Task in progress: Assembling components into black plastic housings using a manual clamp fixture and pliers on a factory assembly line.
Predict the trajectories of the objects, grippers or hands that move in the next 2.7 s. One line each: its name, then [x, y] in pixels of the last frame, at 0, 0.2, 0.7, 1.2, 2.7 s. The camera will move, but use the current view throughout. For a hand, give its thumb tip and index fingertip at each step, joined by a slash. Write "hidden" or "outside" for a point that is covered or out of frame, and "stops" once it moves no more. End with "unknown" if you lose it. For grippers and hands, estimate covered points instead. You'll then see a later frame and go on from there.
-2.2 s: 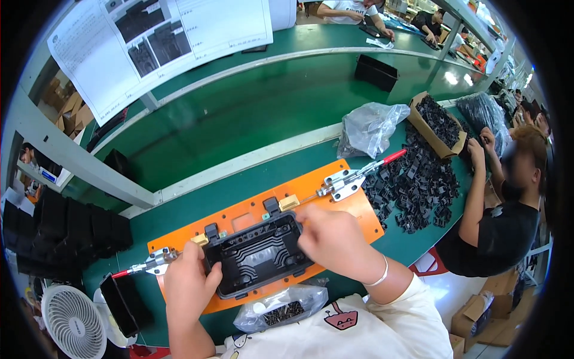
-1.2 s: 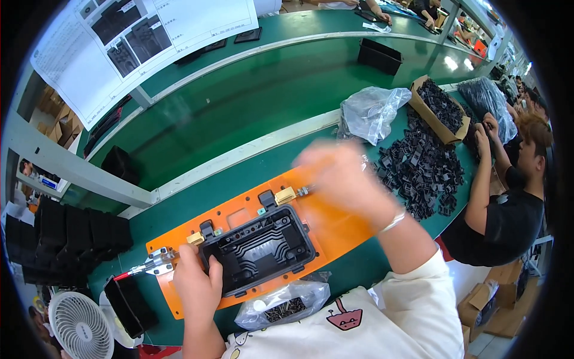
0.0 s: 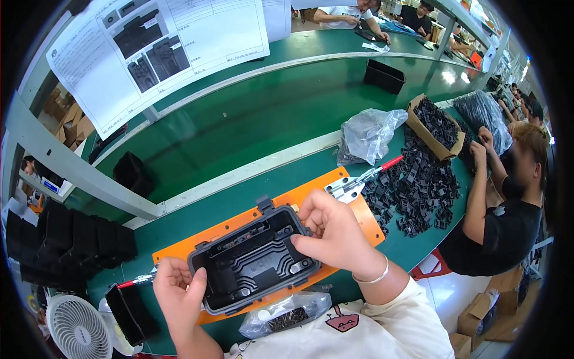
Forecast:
black plastic housing with latches: [254, 260] [251, 279] [245, 294] [247, 309] [273, 291]
left hand: [202, 270]/[186, 271] [201, 275]/[180, 272] [179, 301]/[165, 299] [195, 338]/[171, 329] [229, 288]/[211, 265]
right hand: [291, 240]/[303, 222] [292, 284]/[313, 261] [297, 285]/[308, 258] [304, 271]/[292, 228] [328, 272]/[308, 231]

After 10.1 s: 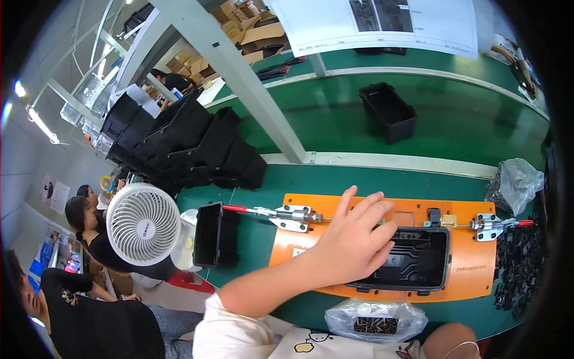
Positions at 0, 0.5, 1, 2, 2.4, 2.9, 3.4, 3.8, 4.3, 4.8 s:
black plastic housing with latches: [404, 260] [404, 260] [404, 260] [391, 259] [388, 258] [389, 251] [431, 304] [449, 320] [425, 310] [417, 321]
black plastic housing: [387, 112] [394, 109] [348, 149] [342, 146] stops
left hand: [385, 244]/[391, 229] [392, 141]/[395, 124] [359, 168]/[348, 160] [406, 241]/[414, 220] [407, 240]/[414, 219] [411, 233]/[418, 209] [390, 316]/[431, 269] [383, 332]/[431, 294] [375, 306]/[390, 263] [388, 302]/[402, 259]

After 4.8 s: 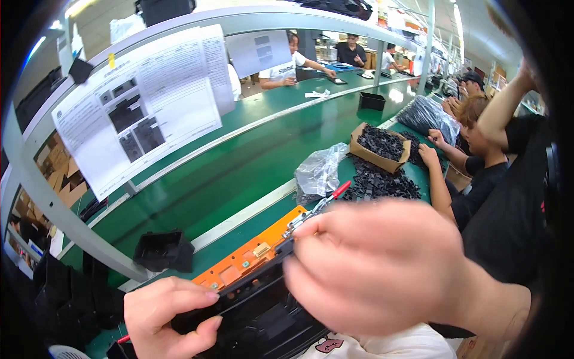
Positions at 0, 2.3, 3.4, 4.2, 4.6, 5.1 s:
black plastic housing with latches: [256, 319] outside outside outside outside outside
left hand: [219, 321]/[201, 295] outside unknown
right hand: [311, 260]/[303, 251] outside/[262, 339] outside outside outside outside

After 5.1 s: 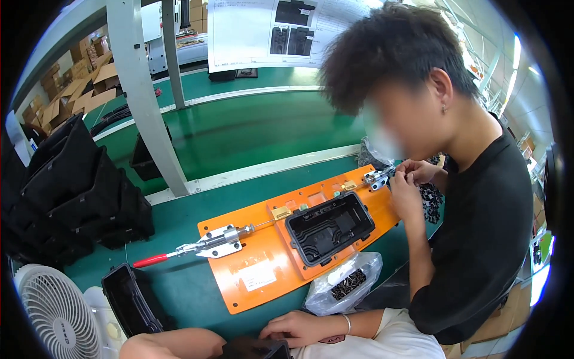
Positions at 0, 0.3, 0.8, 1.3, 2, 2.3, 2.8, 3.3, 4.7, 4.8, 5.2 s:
black plastic housing with latches: [256, 350] [251, 351] outside outside outside outside outside outside outside outside outside
black plastic housing: [146, 156] [146, 156] [146, 156] [146, 156] [146, 156] [146, 156] [146, 156] [146, 156] [197, 137] [201, 140] [223, 166]
right hand: [276, 343]/[263, 337] [304, 320]/[297, 271] [270, 341]/[257, 328] [258, 336]/[252, 329] [261, 334]/[256, 327] [259, 333]/[254, 327] [261, 334]/[255, 327] [260, 333]/[256, 327] [204, 150]/[206, 144] [201, 154]/[203, 154] [182, 172]/[182, 166]

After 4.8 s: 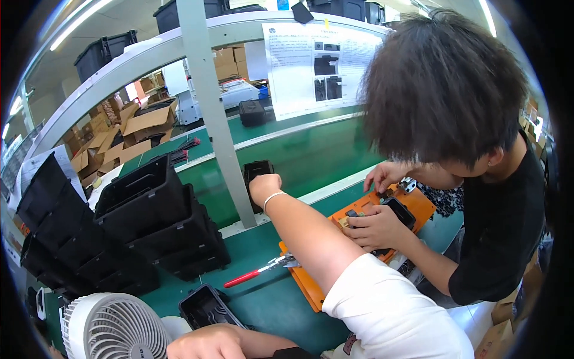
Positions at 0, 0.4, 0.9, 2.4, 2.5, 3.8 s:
black plastic housing with latches: [294, 355] outside outside [350, 336] [350, 336] [345, 343]
black plastic housing: [260, 180] [289, 196] stops
right hand: [259, 192]/[260, 192] [249, 207]/[247, 203] [239, 310]/[239, 293] [366, 348]/[341, 342] stops

